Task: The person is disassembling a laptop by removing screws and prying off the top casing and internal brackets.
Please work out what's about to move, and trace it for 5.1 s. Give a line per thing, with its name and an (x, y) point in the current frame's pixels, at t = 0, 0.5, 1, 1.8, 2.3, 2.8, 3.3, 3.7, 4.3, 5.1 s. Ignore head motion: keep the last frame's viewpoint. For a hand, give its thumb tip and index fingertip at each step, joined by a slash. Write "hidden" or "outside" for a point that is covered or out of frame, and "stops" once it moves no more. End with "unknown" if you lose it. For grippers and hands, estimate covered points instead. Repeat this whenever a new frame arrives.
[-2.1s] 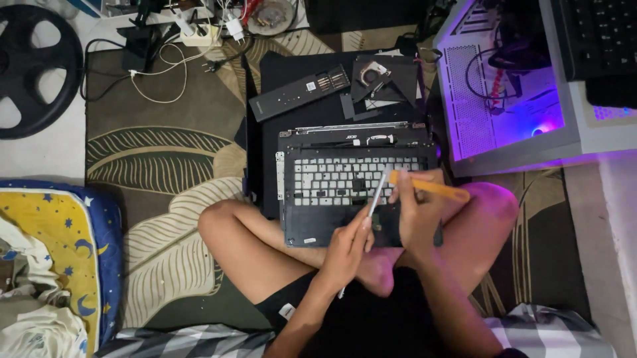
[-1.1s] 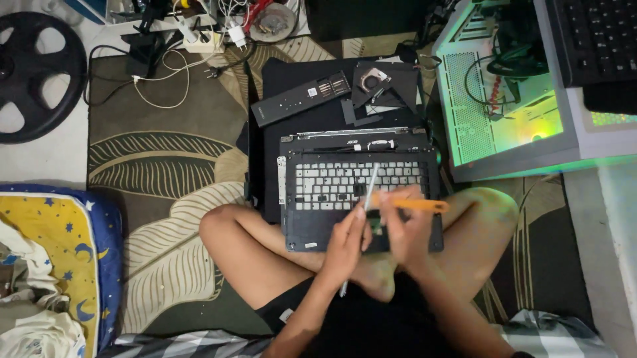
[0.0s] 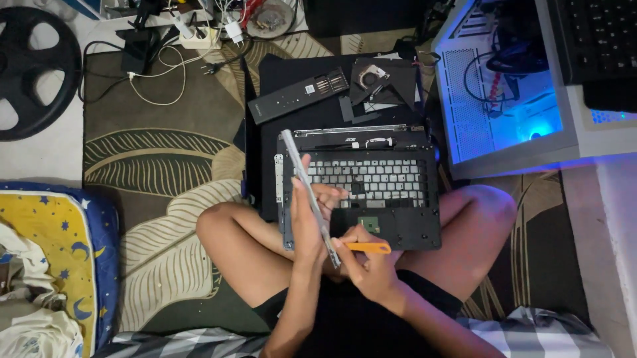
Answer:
long silver hinge cover strip: (312, 199) (292, 202) (296, 197) (354, 219) (363, 218) (356, 204) (355, 205) (345, 211) (348, 219) (345, 202)
small orange-handled brush: (362, 247) (367, 260) (380, 232) (415, 181) (430, 171) (449, 156) (426, 169) (400, 184) (406, 168) (378, 227)
left hand: (294, 181)/(306, 155) (267, 182)/(275, 156) (273, 182)/(287, 158) (349, 198)/(372, 193) (358, 208)/(381, 205) (350, 210)/(367, 196) (349, 212)/(366, 198) (338, 202)/(357, 192) (342, 201)/(365, 193) (336, 188)/(351, 174)
right hand: (337, 246)/(338, 248) (339, 260)/(343, 260) (359, 235)/(358, 236) (391, 181)/(391, 194) (410, 163)/(407, 169) (435, 147)/(423, 152) (407, 163)/(399, 168) (382, 180)/(381, 195) (386, 160)/(385, 165) (356, 227)/(362, 234)

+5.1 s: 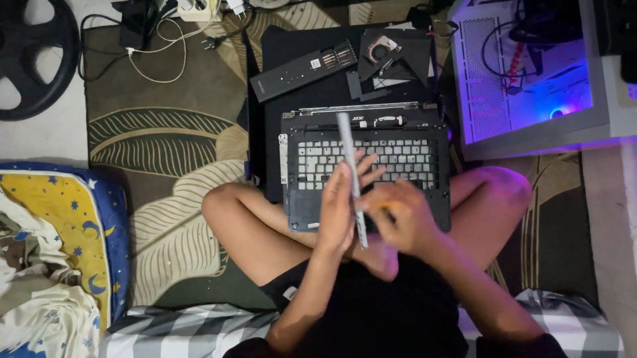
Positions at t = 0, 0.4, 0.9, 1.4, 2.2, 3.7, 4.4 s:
long silver hinge cover strip: (352, 179) (353, 184) (333, 196) (329, 190) stops
small orange-handled brush: (386, 205) (425, 112) (337, 114) (380, 113) hidden (422, 110) (354, 110)
left hand: (343, 164)/(360, 149) (345, 181)/(363, 172) (347, 195)/(365, 188) (337, 191)/(355, 175) stops
right hand: (363, 205)/(370, 213) (408, 110)/(402, 111) (326, 116)/(325, 117) (368, 116)/(372, 116) (310, 119)/(314, 121) (419, 111)/(422, 113) (347, 114)/(346, 118)

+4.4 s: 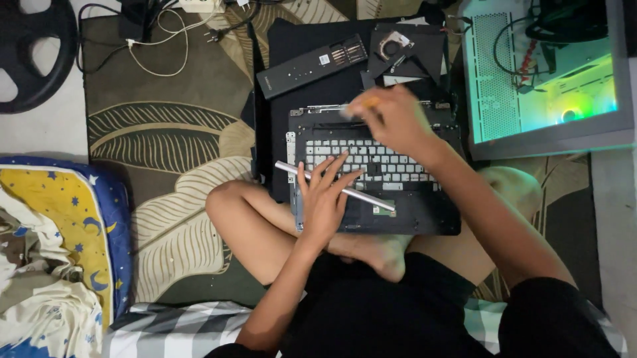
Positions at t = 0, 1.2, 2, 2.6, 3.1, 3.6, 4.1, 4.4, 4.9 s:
small orange-handled brush: (363, 104) hidden (425, 103) (468, 106) (466, 108) (485, 89) (350, 83) (356, 91) (356, 99)
right hand: (355, 108)/(354, 112) (285, 118)/(291, 118) (415, 104)/(417, 107) (462, 108)/(467, 122) (457, 108)/(456, 115) (471, 95)/(478, 81) (353, 80)/(351, 81) (371, 94)/(378, 72) (362, 213)/(366, 195)

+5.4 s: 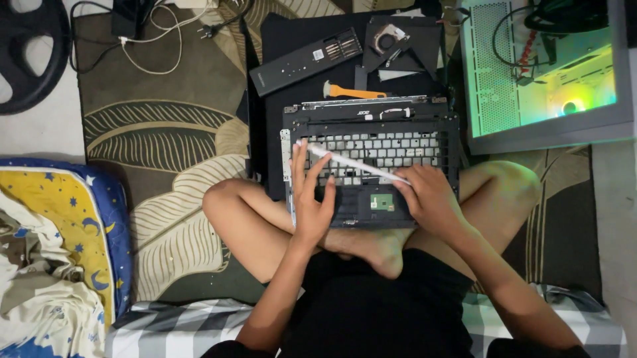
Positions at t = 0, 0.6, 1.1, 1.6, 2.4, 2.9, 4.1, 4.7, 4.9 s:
long silver hinge cover strip: (354, 164) (354, 175) (354, 173) (355, 173) (345, 187) (344, 187) (338, 176) (354, 137) (377, 105)
small orange-handled brush: (354, 92) (354, 92) (354, 92) (354, 92) (354, 92) (328, 107) (346, 84) stops
left hand: (330, 175)/(331, 153) (344, 177)/(351, 166) (344, 176)/(350, 167) (347, 178)/(348, 167) (327, 166)/(325, 166) (318, 143)/(326, 127) (280, 96)/(275, 99) (222, 125)/(223, 126) (198, 143)/(206, 137)
right hand: (393, 182)/(395, 175) (395, 99)/(402, 90) (424, 90)/(425, 92) (444, 167)/(447, 160) (353, 223)/(346, 222) (334, 114)/(325, 102) (361, 192)/(368, 179) (391, 158)/(390, 154) (414, 132)/(405, 131)

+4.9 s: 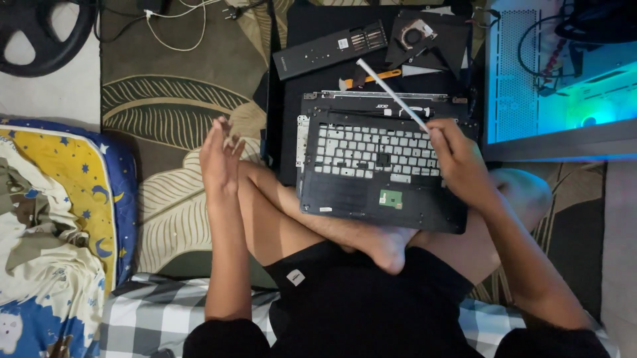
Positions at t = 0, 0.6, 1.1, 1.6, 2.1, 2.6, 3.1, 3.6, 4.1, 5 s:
long silver hinge cover strip: (400, 102) (406, 116) (396, 156) (370, 195) (395, 133) (388, 86) (373, 95) stops
left hand: (214, 124)/(222, 119) (216, 146)/(205, 141) (404, 180)/(411, 169) (377, 201)/(380, 196) (349, 145)/(352, 129) (354, 174)/(361, 154) (355, 172)/(362, 154) (354, 170)/(361, 152) (354, 170)/(361, 152) (343, 78)/(335, 77)
right hand: (436, 134)/(426, 132) (440, 134)/(422, 151) (393, 192)/(389, 205) (414, 211)/(399, 187) (454, 142)/(445, 134) (430, 90)/(427, 87) (412, 94)/(405, 90) (406, 94)/(404, 90) (403, 96)/(406, 90) (417, 94)/(406, 88)

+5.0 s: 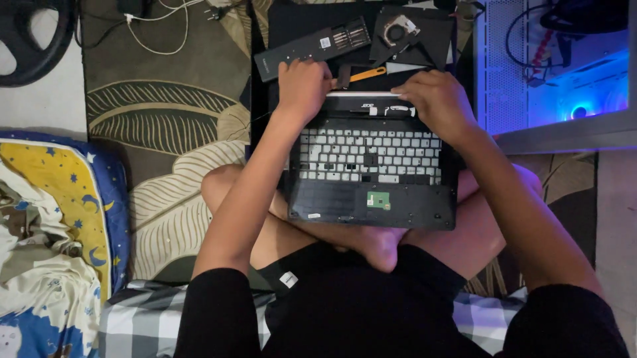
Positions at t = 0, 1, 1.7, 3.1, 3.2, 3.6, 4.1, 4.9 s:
left hand: (333, 82)/(325, 82) (339, 95)/(342, 93) (343, 94)/(340, 94) (317, 92)/(313, 88) (313, 91)/(312, 88) (316, 91)/(310, 90) (318, 90)/(313, 89) (325, 91)/(324, 86)
right hand: (407, 96)/(395, 90) (410, 96)/(413, 92) (418, 95)/(421, 91) (374, 90)/(378, 91) (372, 90)/(379, 90) (371, 89)/(377, 87) (427, 92)/(433, 89) (429, 86)/(430, 86)

